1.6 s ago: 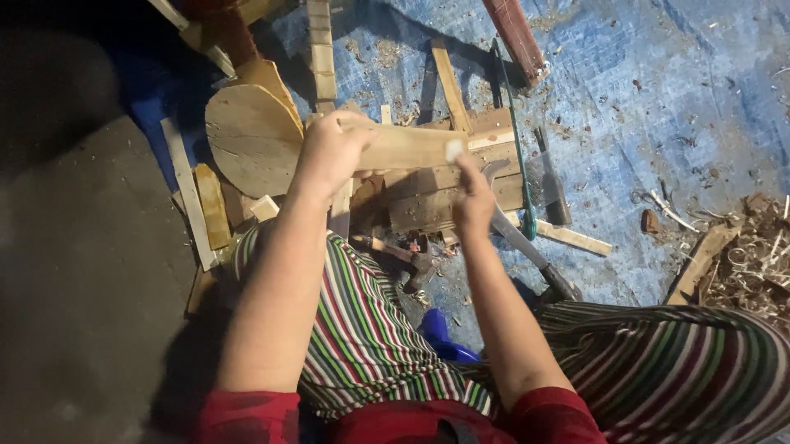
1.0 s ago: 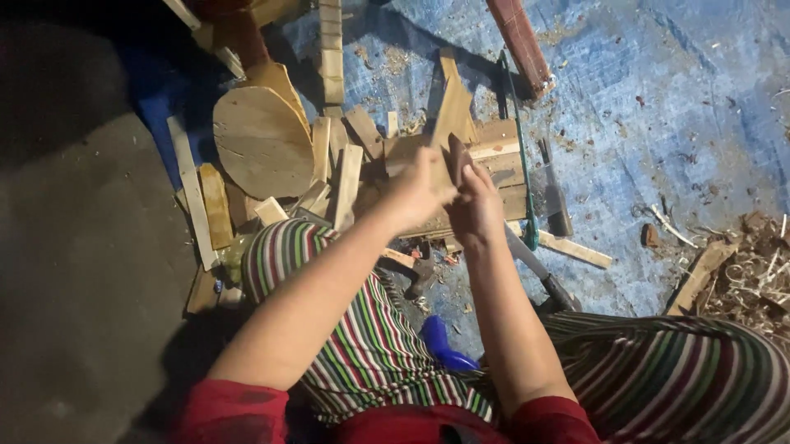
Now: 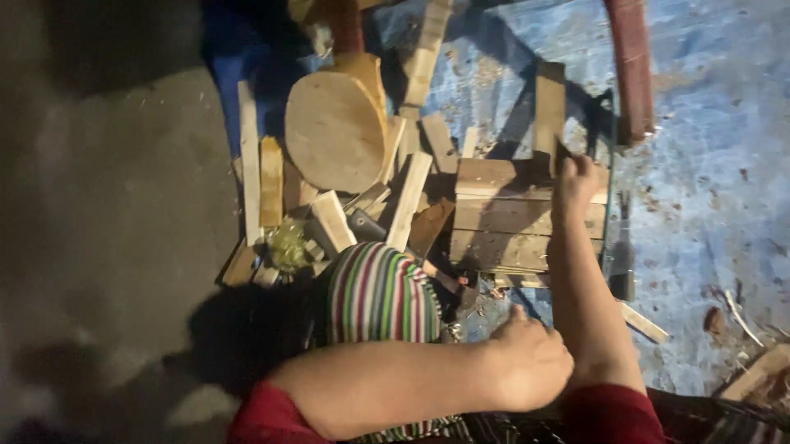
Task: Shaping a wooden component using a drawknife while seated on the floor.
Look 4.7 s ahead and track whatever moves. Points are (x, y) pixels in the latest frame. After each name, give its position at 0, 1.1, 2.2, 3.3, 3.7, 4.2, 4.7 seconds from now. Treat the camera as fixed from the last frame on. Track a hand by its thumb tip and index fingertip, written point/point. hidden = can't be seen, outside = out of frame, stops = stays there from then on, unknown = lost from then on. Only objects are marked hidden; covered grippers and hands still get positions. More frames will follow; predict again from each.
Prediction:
pale wooden slat: (409, 200) (397, 218) (530, 213) (515, 191) (521, 199) (530, 210) (535, 225)
dark red sandpaper piece: (563, 157) (578, 212) (530, 218) (514, 191) (511, 186) (520, 197) (519, 215)
left hand: (547, 376)/(539, 363) (373, 255)/(368, 249) (562, 160)/(512, 177) (528, 133)/(496, 167) (549, 150)/(488, 185) (552, 222)/(497, 200) (549, 231)/(514, 197)
right hand: (570, 162)/(568, 157) (590, 216)/(596, 212) (510, 222)/(546, 197) (503, 212)/(510, 174) (501, 219)/(514, 170) (524, 216)/(518, 178) (525, 227)/(513, 211)

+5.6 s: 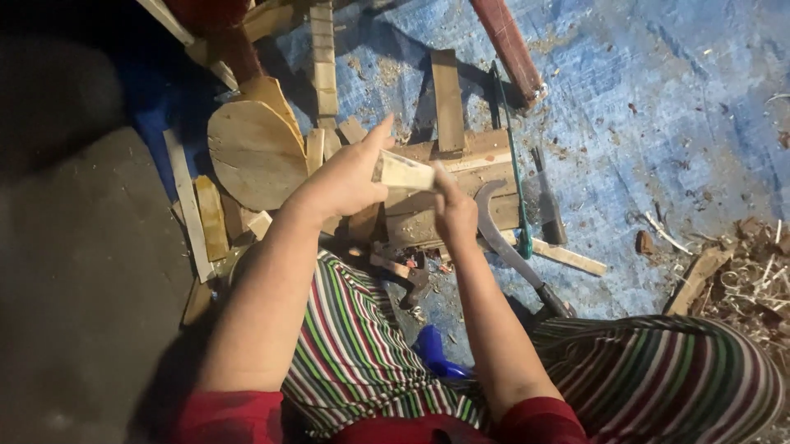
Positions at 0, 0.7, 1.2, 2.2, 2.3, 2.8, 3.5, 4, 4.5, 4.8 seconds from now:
pale wooden slat: (407, 173) (427, 177) (423, 185) (410, 184) (412, 186) (419, 185) (426, 189) stops
dark red sandpaper piece: (438, 179) (460, 189) (478, 208) (447, 198) (448, 198) (452, 200) (478, 204) (457, 198) (468, 209) (445, 191)
left hand: (376, 191)/(384, 118) (386, 186)/(414, 112) (384, 179)/(407, 130) (373, 183)/(389, 182) (376, 182)/(391, 181) (388, 183)/(397, 180) (394, 188)/(403, 182) (403, 192)/(412, 182) (404, 192)/(416, 183) (409, 193)/(418, 181)
right hand: (440, 195)/(436, 169) (459, 197)/(457, 184) (479, 212)/(472, 208) (437, 198)/(435, 186) (438, 198)/(436, 186) (435, 198)/(445, 193) (501, 191)/(500, 188) (434, 191)/(437, 186) (465, 176)/(465, 181) (435, 196)/(438, 186)

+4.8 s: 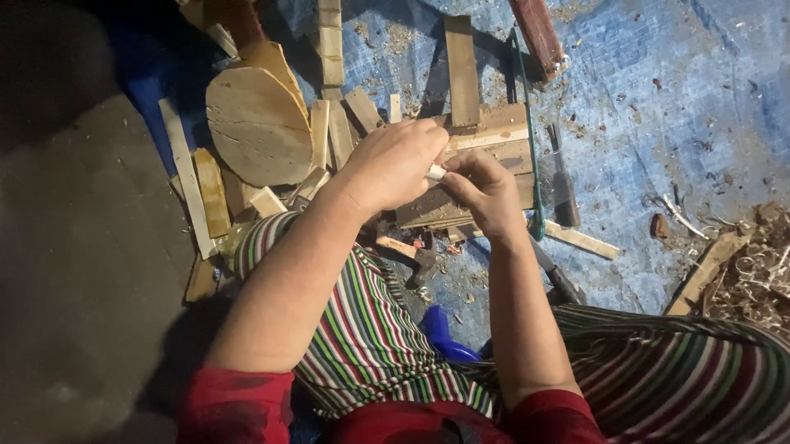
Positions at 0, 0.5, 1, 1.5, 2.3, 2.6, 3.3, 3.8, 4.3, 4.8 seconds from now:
pale wooden slat: (437, 173) (441, 172) (449, 171) (448, 170) (443, 160) (438, 158) (436, 156) (436, 156) (436, 153) (434, 146)
dark red sandpaper piece: (454, 173) (462, 177) (485, 185) (472, 182) (484, 181) (492, 181) (484, 152) (469, 169) (499, 172) (479, 166)
left hand: (418, 174)/(427, 162) (415, 171)/(423, 161) (418, 164)/(431, 161) (429, 170)/(438, 162) (412, 160)/(420, 141) (402, 155)/(409, 139) (404, 158)/(411, 142) (410, 157)/(411, 144) (398, 150)/(399, 137) (403, 138)/(390, 128)
right hand: (443, 178)/(447, 168) (459, 171)/(454, 178) (523, 133)/(531, 120) (461, 166)/(463, 164) (471, 188)/(478, 185) (489, 178)/(497, 176) (470, 170)/(475, 146) (459, 170)/(460, 169) (504, 176)/(509, 170) (470, 170)/(477, 167)

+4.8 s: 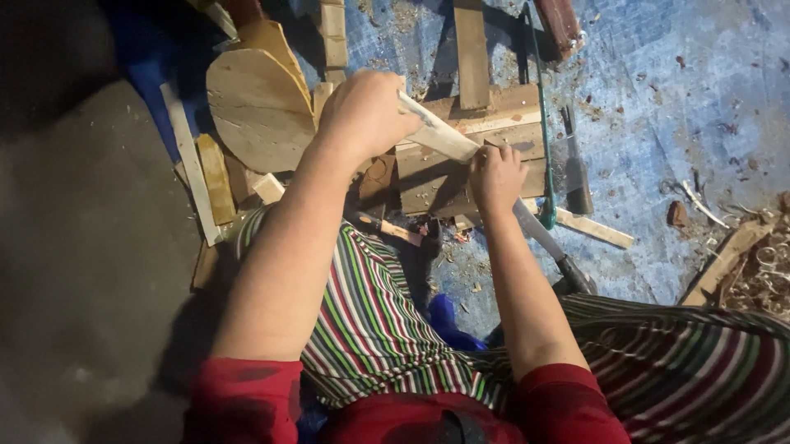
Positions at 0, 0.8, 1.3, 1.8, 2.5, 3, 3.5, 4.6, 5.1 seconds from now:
pale wooden slat: (438, 131) (439, 134) (439, 132) (439, 132) (417, 116) (430, 128) (419, 148) (421, 156) (416, 159)
dark red sandpaper piece: (486, 152) (490, 151) (486, 148) (485, 152) (436, 109) (453, 137) (445, 141) (465, 177) (463, 184)
left hand: (406, 122)/(392, 112) (405, 126)/(391, 114) (407, 125)/(392, 112) (405, 122)/(392, 113) (452, 75)/(416, 92) (450, 96)/(415, 105) (434, 97)/(407, 112) (427, 104)/(385, 108) (390, 123)/(396, 120)
right hand: (477, 156)/(484, 153) (481, 150)/(488, 154) (474, 161)/(483, 145) (485, 149)/(486, 149) (422, 142)/(429, 92) (439, 156)/(461, 123) (445, 160)/(435, 128) (440, 190)/(466, 162) (468, 184)/(475, 162)

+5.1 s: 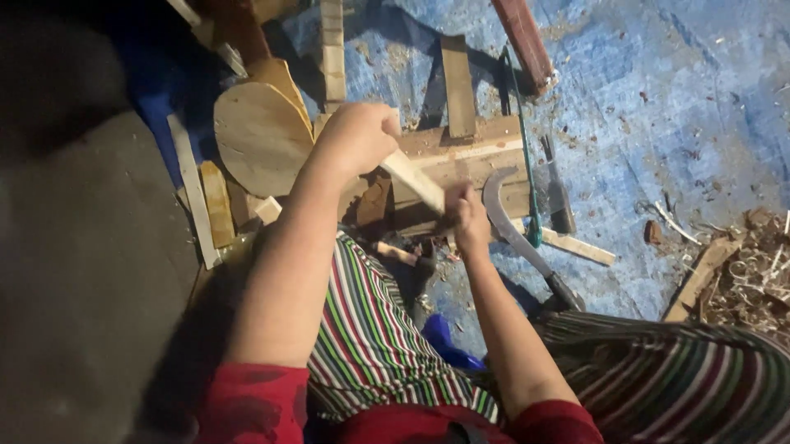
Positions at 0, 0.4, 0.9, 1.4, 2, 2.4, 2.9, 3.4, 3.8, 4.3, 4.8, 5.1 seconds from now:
pale wooden slat: (412, 178) (400, 84) (414, 93) (420, 101) stops
tapered pale wooden piece: (268, 210) (268, 210) (268, 210) (268, 210) (268, 210) (268, 210) (270, 247) (301, 169) (435, 170) (419, 173) (428, 175) (408, 158)
dark red sandpaper piece: (456, 202) (449, 203) (450, 201) (455, 199) (451, 187) (448, 187) (468, 186) (548, 186) (483, 169) (463, 187) (476, 191) (424, 165)
left hand: (388, 144)/(393, 142) (380, 79)/(381, 85) (418, 115)/(410, 96) (336, 148)/(321, 116) (347, 257)/(300, 238) (348, 293)/(347, 291) (322, 284)/(318, 280) (250, 134)/(231, 90) (402, 142)/(400, 131) (405, 131)/(384, 140) (386, 169)/(392, 129) (379, 162)/(401, 138)
right hand: (460, 202)/(467, 182) (461, 194)/(459, 191) (464, 193)/(468, 186) (469, 192)/(473, 184) (411, 195)/(419, 182) (412, 191)/(419, 180) (469, 183)/(476, 175) (553, 192)/(590, 182) (477, 177)/(477, 148) (461, 203)/(467, 175) (477, 206)/(475, 176) (430, 182)/(416, 152)

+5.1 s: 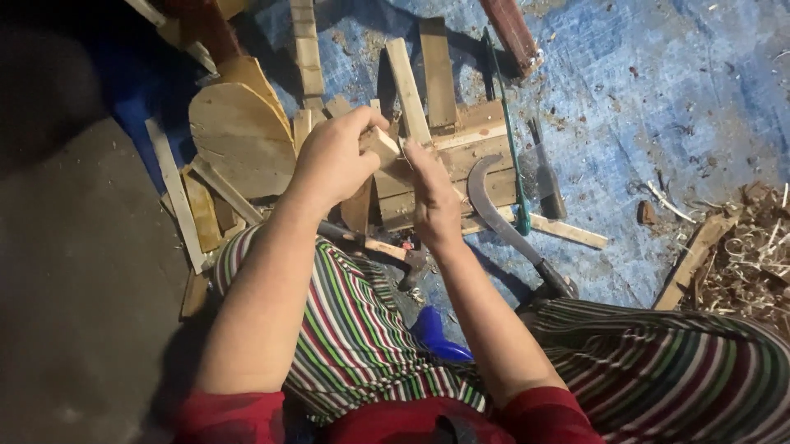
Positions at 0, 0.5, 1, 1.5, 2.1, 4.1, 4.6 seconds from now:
tapered pale wooden piece: (390, 152) (411, 170) (412, 170) (410, 166) (406, 170) (428, 155) (425, 160)
dark red sandpaper piece: (410, 158) (471, 169) (451, 158) (447, 159) (445, 160) (482, 154) (482, 154)
curved sickle knife: (504, 228) (504, 228) (504, 228) (504, 228) (504, 228) hidden (561, 183)
left hand: (362, 158)/(383, 131) (366, 155)/(385, 127) (377, 156)/(403, 139) (381, 156)/(404, 138) (390, 149)/(399, 145) (385, 175)/(387, 157) (381, 174)/(375, 168)
right hand: (417, 175)/(401, 145) (477, 176)/(504, 139) (446, 165)/(446, 165) (442, 172)/(443, 176) (440, 175)/(443, 173) unknown

